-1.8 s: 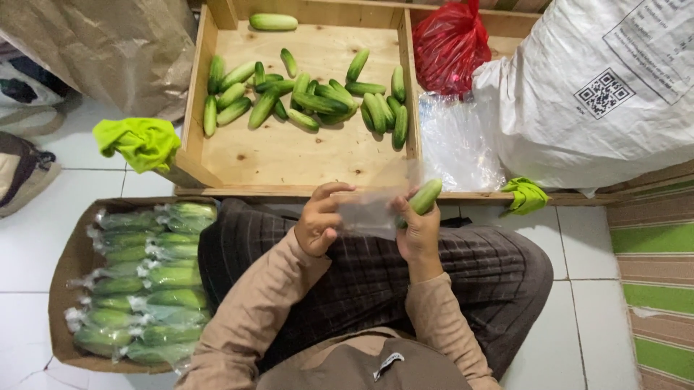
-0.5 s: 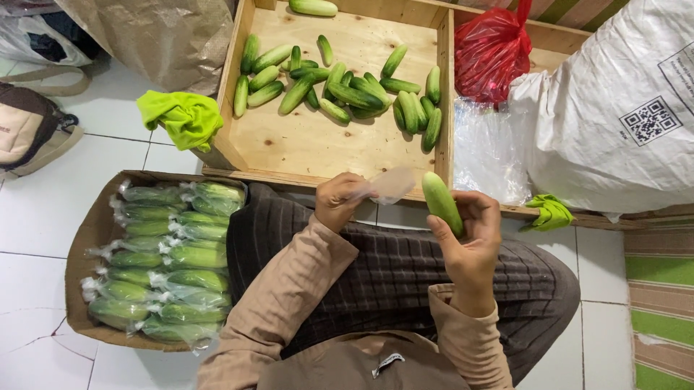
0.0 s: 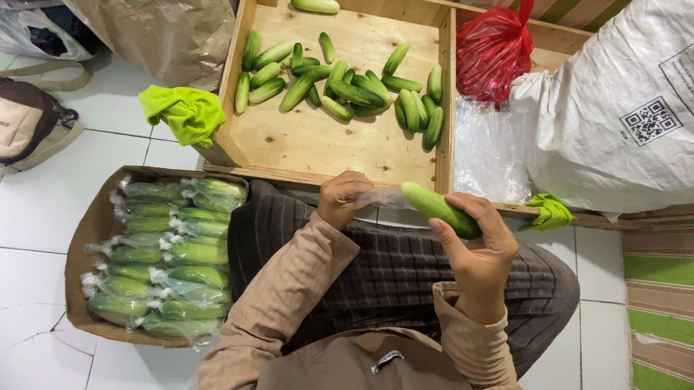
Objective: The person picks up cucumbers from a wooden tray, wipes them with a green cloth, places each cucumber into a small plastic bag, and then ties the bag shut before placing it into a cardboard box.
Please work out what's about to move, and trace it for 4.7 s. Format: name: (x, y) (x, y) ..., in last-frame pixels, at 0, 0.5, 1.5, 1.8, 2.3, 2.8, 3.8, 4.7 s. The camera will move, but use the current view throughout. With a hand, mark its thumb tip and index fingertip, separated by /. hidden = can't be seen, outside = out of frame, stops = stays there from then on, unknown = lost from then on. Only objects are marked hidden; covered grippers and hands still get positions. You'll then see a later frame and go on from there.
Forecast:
light green cucumber: (439, 210) (426, 216) (377, 192) (373, 193) (356, 202) (347, 200) (365, 205) hidden
small clear plastic bag: (382, 196) (384, 203) (374, 203) (381, 203) (375, 184) (351, 180) (354, 190) (386, 202)
left hand: (383, 194)/(376, 195) (383, 199)/(378, 196) (386, 203)/(388, 190) (385, 201)/(388, 182) (361, 173)/(375, 184) (323, 159)/(347, 169) (355, 166)/(368, 183) (388, 214)/(380, 213)
right hand: (429, 219)/(451, 199) (417, 222)/(427, 201) (376, 195)/(386, 174) (391, 186)/(390, 177) (395, 184)/(426, 144) (366, 229)/(374, 219) (374, 207)/(391, 172) (371, 229)/(387, 175)

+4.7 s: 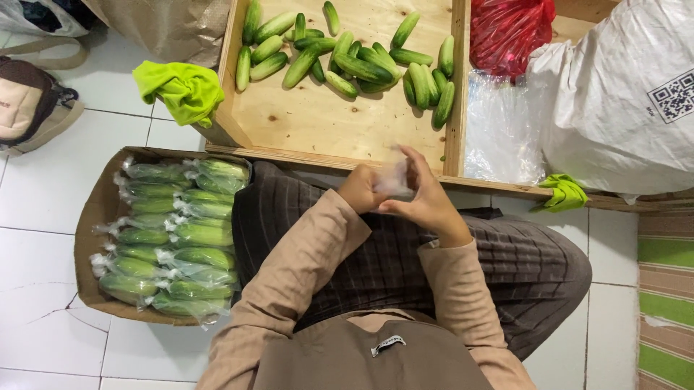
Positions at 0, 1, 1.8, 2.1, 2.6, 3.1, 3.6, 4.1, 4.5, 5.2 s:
light green cucumber: hidden (353, 189) (415, 236) (447, 261) (444, 249) (411, 196) (421, 201) hidden hidden hidden
small clear plastic bag: (394, 180) (397, 207) (458, 219) (448, 252) (441, 240) (406, 193) (414, 196) (417, 206) (422, 215) (423, 220)
left hand: (396, 193)/(387, 192) (399, 213)/(392, 208) (458, 234)/(459, 216) (462, 227)/(455, 218) (424, 197)/(419, 200) (408, 194)/(397, 192) (404, 197)/(398, 190) (412, 206)/(412, 201) (424, 221)/(422, 213) (424, 220)/(425, 218)
right hand: (377, 208)/(395, 152) (415, 220)/(412, 214) (444, 213)/(442, 201) (433, 225)/(428, 225) (422, 219)/(429, 219) (397, 202)/(395, 206) (406, 207)/(412, 198) (427, 207)/(425, 209) (439, 207)/(438, 209) (432, 220)/(427, 208)

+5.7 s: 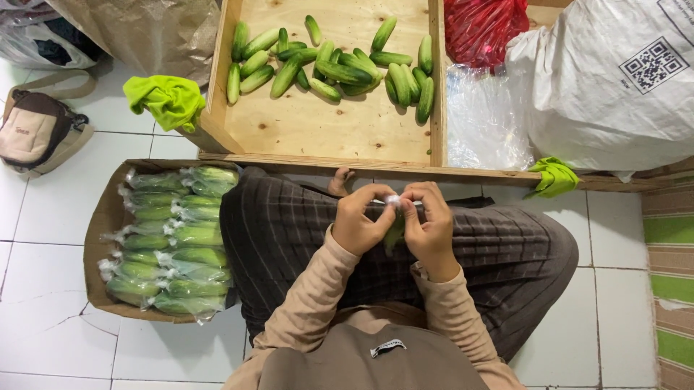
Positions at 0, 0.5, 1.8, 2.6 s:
light green cucumber: (395, 231) (383, 235) hidden (308, 205)
small clear plastic bag: (395, 223) (385, 228) (410, 216) (305, 199)
left hand: (393, 203)/(395, 199) (392, 204)/(392, 200) (409, 217)/(414, 203) (286, 179)/(276, 171)
right hand: (403, 196)/(399, 201) (401, 201)/(398, 206) (427, 193)/(420, 203) (312, 219)/(309, 206)

